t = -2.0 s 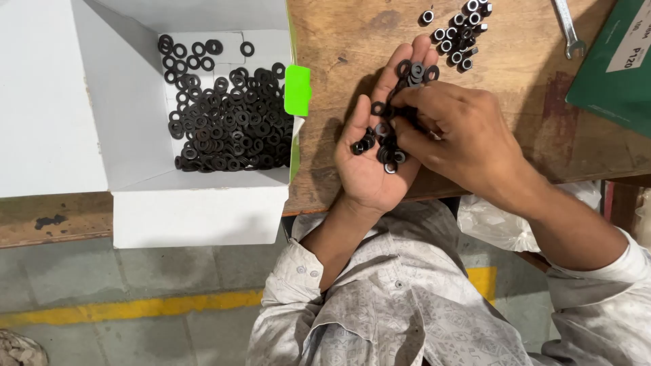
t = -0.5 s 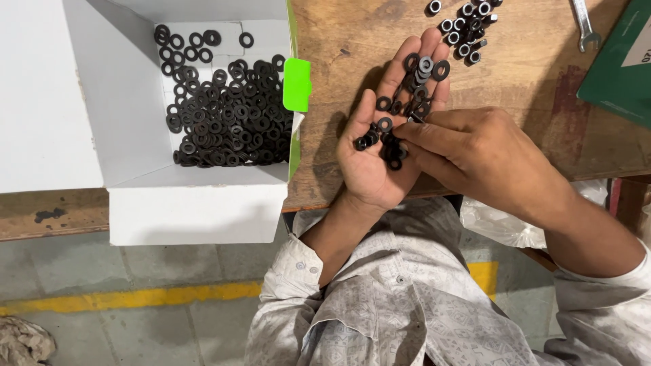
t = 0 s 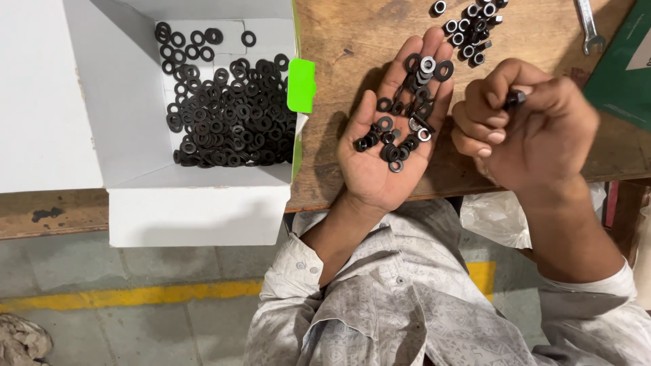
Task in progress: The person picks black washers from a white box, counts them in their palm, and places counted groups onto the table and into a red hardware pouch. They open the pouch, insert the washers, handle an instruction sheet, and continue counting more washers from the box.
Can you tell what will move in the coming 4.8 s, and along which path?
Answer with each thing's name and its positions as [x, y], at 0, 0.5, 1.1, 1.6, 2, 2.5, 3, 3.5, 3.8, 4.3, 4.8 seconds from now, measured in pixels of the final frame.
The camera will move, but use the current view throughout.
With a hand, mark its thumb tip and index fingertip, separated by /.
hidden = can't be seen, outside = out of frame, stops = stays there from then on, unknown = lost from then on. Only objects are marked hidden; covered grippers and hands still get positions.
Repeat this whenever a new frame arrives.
handful of black washers: [404, 116] [407, 113] [404, 113] [408, 113] [405, 107] [406, 117] [419, 90] [413, 93] [407, 115] [418, 91] [416, 89]
handful of black lock nuts: [515, 100] [472, 117] [430, 135] [452, 119] [472, 104] [504, 81] [492, 76] [481, 71] [474, 68] hidden hidden
left hand: [366, 88]/[417, 38] [367, 88]/[417, 43] [364, 88]/[414, 43] [367, 85]/[419, 42] [368, 84]/[420, 42] [368, 86]/[419, 46] [350, 85]/[424, 40] [351, 83]/[421, 43] [362, 83]/[420, 43] stops
right hand: [530, 89]/[505, 113] [426, 165]/[406, 139] [448, 142]/[437, 127] [461, 122]/[446, 116] [423, 153]/[387, 124] [517, 71]/[492, 80] [400, 134]/[379, 103] [393, 142]/[384, 112] [487, 67]/[468, 69] [410, 145]/[394, 121] [398, 145]/[395, 119]

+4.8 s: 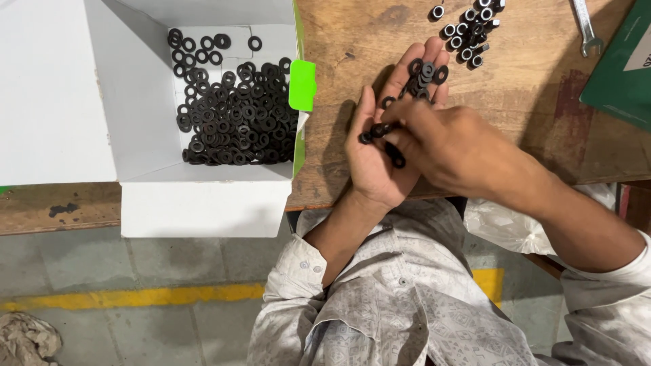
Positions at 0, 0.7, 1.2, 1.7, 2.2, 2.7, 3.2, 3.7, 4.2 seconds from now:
handful of black washers: [417, 89] [413, 95] [416, 96] [411, 118] [409, 120] [410, 124] [407, 122] [402, 136] [387, 140]
handful of black lock nuts: hidden hidden hidden hidden hidden [521, 56] [549, 30] [481, 34] [512, 21]
left hand: [364, 83]/[419, 43] [366, 86]/[417, 48] [364, 87]/[417, 48] [369, 85]/[423, 47] [370, 88]/[417, 56] [371, 91]/[421, 51] [368, 91]/[416, 56] [377, 98]/[390, 108] [372, 95]/[387, 123]
right hand: [400, 145]/[397, 120] [417, 133]/[393, 130] [386, 159]/[385, 138] [477, 81]/[476, 76] [449, 79]/[454, 62] [562, 13]/[543, 37] outside outside [407, 57]/[395, 33]

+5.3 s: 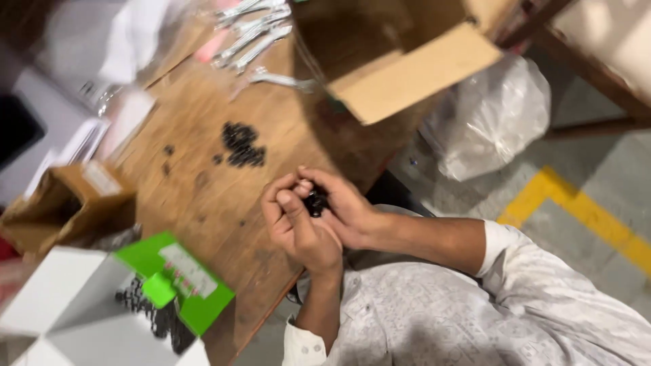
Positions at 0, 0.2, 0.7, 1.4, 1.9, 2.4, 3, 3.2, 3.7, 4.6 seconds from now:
handful of black washers: [314, 200] [341, 192] [359, 198] [380, 205] [418, 184] [444, 167] [401, 186] [394, 188] [364, 161] hidden
left hand: [283, 195]/[294, 181] [325, 188]/[327, 164] [394, 193]/[395, 175] [409, 215]/[397, 173] [396, 227]/[382, 200] [426, 214]/[435, 197] [381, 303]/[375, 289] [378, 322]/[373, 309] [336, 286]/[335, 274] outside
right hand: [306, 169]/[309, 183] [334, 163]/[325, 172] [373, 174]/[334, 175] [380, 177]/[364, 181] [414, 167]/[407, 171] [444, 146]/[436, 142] [381, 168]/[373, 174] [374, 175]/[367, 188] [347, 146]/[340, 160] [265, 158]/[292, 164]

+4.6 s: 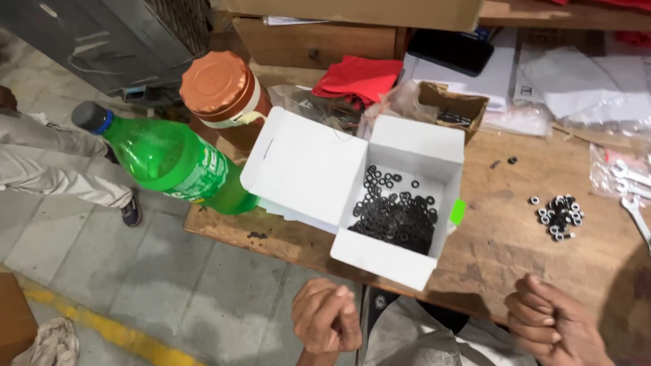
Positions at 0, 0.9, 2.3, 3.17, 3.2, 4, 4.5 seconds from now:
red drawstring pouch: hidden hidden [348, 59] [316, 57] [317, 57] [306, 44] [327, 55]
stack of flat red pouches: [358, 79] [351, 61] [391, 51] stops
left hand: [346, 297]/[343, 287] [314, 95]/[316, 41] [343, 64]/[349, 50] [294, 51]/[293, 47] [294, 55]/[294, 51] [314, 2]/outside [316, 46]/[321, 42]
right hand: [536, 279]/[549, 309] [522, 149]/[534, 181] [514, 160]/[521, 184] [513, 158]/[520, 183] [514, 158]/[521, 183] [504, 159]/[512, 182] [529, 146]/[536, 158]

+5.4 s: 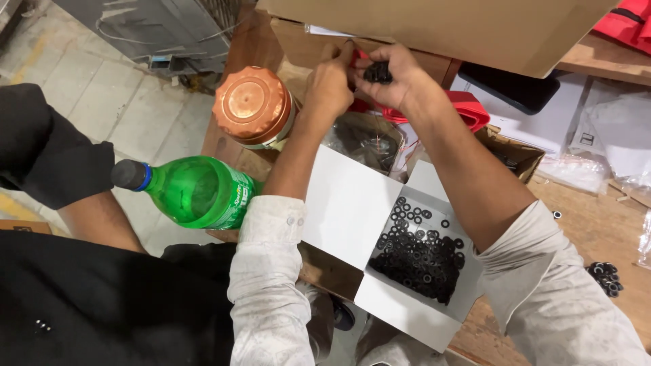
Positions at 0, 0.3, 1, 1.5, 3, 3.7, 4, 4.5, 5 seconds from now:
red drawstring pouch: [359, 73] [360, 73] [363, 92] [364, 90] [382, 94] [382, 94] [382, 94] hidden hidden
left hand: [346, 87]/[353, 51] [345, 87]/[352, 40] [354, 92]/[364, 47] [353, 84]/[363, 64] [461, 96]/[445, 91] [599, 338]/[603, 322] [576, 298]/[588, 293] [570, 293]/[598, 299] [562, 290]/[591, 294]
right hand: [375, 53]/[363, 60] [376, 52]/[365, 57] [366, 57]/[362, 56] [367, 46]/[354, 58] [596, 144]/[587, 140] outside [647, 313]/[650, 302] [629, 295]/[636, 286] [615, 300]/[622, 289]

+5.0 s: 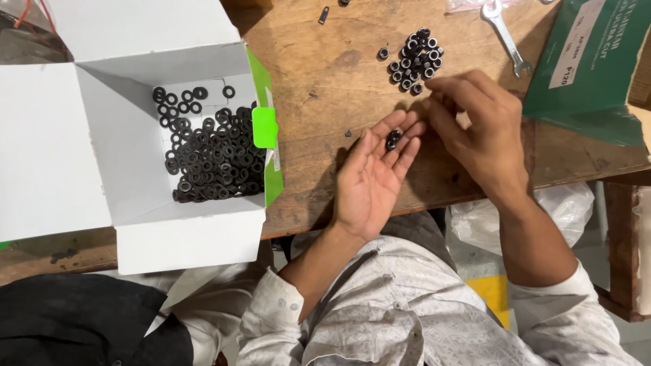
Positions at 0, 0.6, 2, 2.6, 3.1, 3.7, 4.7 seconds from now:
few black lock nuts: [393, 139] [391, 149] [388, 141] [381, 141] [381, 142] [377, 145] [367, 146]
black lock nut: hidden hidden hidden [433, 88] [433, 121] [460, 110] [468, 107]
left hand: [364, 130]/[402, 113] [354, 134]/[398, 113] [340, 130]/[383, 99] [365, 135]/[377, 101] [352, 136]/[380, 101] [349, 141]/[373, 104] [334, 150]/[357, 109]
right hand: [425, 108]/[427, 90] [437, 98]/[431, 74] [416, 98]/[422, 88] [445, 95]/[448, 82] [454, 98]/[453, 96] [459, 103]/[463, 106] [463, 97]/[452, 95]

